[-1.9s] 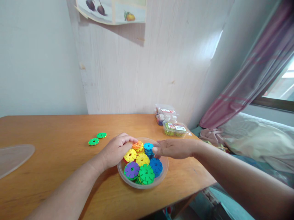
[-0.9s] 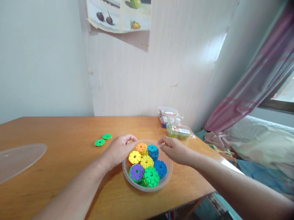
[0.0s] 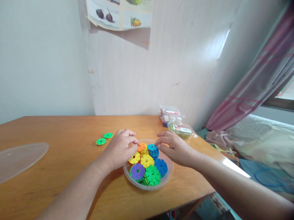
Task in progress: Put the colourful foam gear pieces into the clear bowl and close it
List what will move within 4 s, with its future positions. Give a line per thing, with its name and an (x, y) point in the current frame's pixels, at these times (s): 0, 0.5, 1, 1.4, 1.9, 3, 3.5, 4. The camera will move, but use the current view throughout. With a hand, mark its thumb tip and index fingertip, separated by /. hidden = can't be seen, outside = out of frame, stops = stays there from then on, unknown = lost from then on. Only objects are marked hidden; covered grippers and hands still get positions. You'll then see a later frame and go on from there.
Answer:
green foam gear: (108, 135) (108, 135) (108, 135) (108, 135) (108, 135) (108, 135) (109, 137) (144, 145)
left hand: (135, 145)/(138, 146) (135, 143)/(141, 146) (137, 145)/(142, 149) (139, 145)/(143, 148) (139, 144)/(143, 147) (93, 128)/(95, 131) (95, 128)/(95, 132) (97, 129)/(96, 131)
right hand: (160, 145)/(156, 147) (150, 149)/(142, 148) (151, 149)/(143, 147) (160, 149)/(155, 151) (157, 145)/(152, 148) (111, 140)/(107, 133) (111, 143)/(110, 135) (146, 153)/(143, 145)

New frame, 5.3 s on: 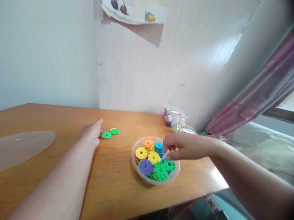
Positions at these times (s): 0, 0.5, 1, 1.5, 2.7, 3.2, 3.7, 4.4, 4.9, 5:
green foam gear: (106, 135) (106, 135) (105, 136) (126, 143) (146, 168) stops
green foam gear: (114, 131) (114, 131) (114, 131) (114, 131) (114, 132) (116, 133) (117, 131) (160, 145) (170, 164) (169, 166)
left hand: (103, 122)/(102, 124) (97, 120)/(101, 125) (96, 119)/(101, 125) (98, 119)/(102, 124) (97, 120)/(102, 126) (98, 120)/(102, 126) (99, 119)/(101, 126) (101, 120)/(102, 124) stops
right hand: (169, 158)/(165, 155) (116, 138)/(113, 132) (107, 141)/(107, 135) (129, 151)/(123, 142) (114, 136)/(113, 130) (120, 134)/(119, 132) (117, 136)/(119, 131) (156, 141)/(157, 140) (168, 155)/(167, 154) (168, 153)/(166, 153)

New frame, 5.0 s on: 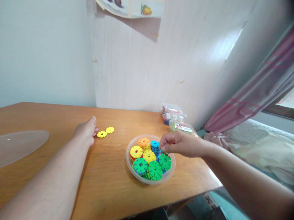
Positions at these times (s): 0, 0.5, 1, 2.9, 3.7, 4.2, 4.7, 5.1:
yellow foam gear: (102, 134) (102, 134) (102, 134) (101, 135) (128, 137) (136, 152) stops
left hand: (96, 119)/(97, 123) (95, 118)/(97, 123) (90, 118)/(95, 123) (90, 118)/(95, 124) (93, 119)/(96, 125) stops
right hand: (163, 152)/(162, 152) (149, 137)/(148, 138) (106, 138)/(105, 131) (106, 141)/(103, 133) (128, 143)/(124, 137) (134, 141)/(130, 138) (111, 135)/(108, 130) (113, 137)/(111, 129)

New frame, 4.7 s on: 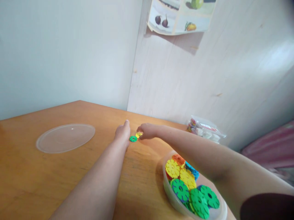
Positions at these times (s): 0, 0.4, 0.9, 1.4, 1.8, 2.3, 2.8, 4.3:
yellow foam gear: (139, 134) (141, 136) (182, 162) (187, 176) stops
green foam gear: (133, 139) (133, 139) (133, 139) (133, 139) (132, 139) (143, 136) (203, 176) (209, 195)
right hand: (141, 140)/(138, 134) (144, 142)/(141, 134) (189, 174)/(179, 160) (163, 148)/(160, 144) (135, 144)/(133, 136) (146, 142)/(143, 136) (219, 190)/(200, 175) (145, 143)/(143, 137)

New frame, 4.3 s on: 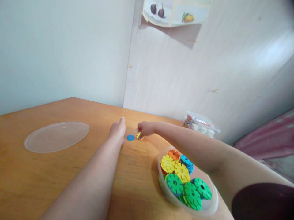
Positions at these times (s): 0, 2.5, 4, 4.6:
yellow foam gear: (138, 135) (182, 171) stops
blue foam gear: (130, 137) (139, 137) (186, 161) (186, 161)
left hand: (123, 118)/(125, 124) (124, 118)/(126, 124) (143, 120)/(144, 125) (122, 135)/(121, 137)
right hand: (141, 140)/(139, 134) (139, 137)/(140, 135) (205, 163)/(193, 155) (217, 168)/(200, 157)

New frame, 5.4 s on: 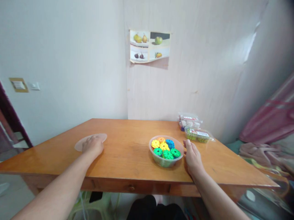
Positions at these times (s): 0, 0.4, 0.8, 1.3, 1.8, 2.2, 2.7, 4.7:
clear plastic bowl: (166, 152) (166, 152) (166, 152) (166, 152) (166, 152) (166, 152) (166, 152) (174, 143)
clear round lid: (91, 141) (116, 134) (154, 123) (167, 139) (165, 145) (165, 146) (165, 146) (176, 136)
right hand: (188, 141)/(182, 142) (190, 141)/(184, 142) (193, 128)/(188, 128) (181, 136)/(178, 137) (178, 141)/(177, 142) (176, 141)/(175, 139) (175, 142)/(174, 140) (192, 140)/(193, 141)

